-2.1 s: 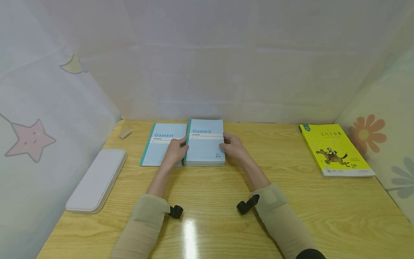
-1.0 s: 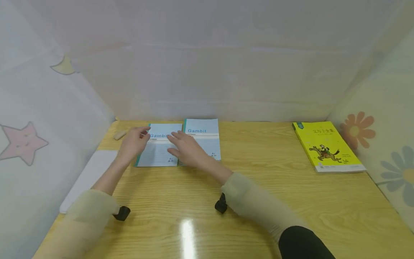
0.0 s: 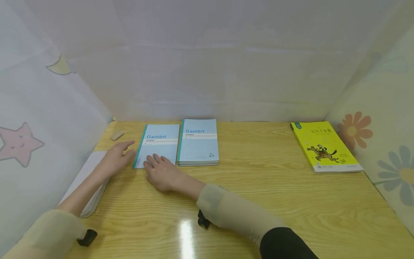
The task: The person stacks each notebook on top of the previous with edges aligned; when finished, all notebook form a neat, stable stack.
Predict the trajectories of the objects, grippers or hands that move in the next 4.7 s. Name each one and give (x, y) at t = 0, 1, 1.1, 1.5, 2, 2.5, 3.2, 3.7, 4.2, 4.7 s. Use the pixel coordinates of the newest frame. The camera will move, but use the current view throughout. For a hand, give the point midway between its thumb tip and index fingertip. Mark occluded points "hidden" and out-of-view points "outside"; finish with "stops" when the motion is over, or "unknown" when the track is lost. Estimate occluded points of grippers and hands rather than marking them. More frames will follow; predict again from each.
light blue Gambit notebook: (157, 145) (153, 162) (153, 162) (154, 162) (154, 162) (152, 163) (152, 147) (176, 130) (196, 128) (199, 133)
left hand: (129, 146) (128, 157) (127, 158) (126, 162) (129, 164) (126, 166) (126, 152) (149, 133) (171, 131) (175, 138)
right hand: (140, 170) (137, 187) (142, 182) (168, 172) (165, 171) (167, 171) (169, 156) (192, 138) (210, 135) (212, 139)

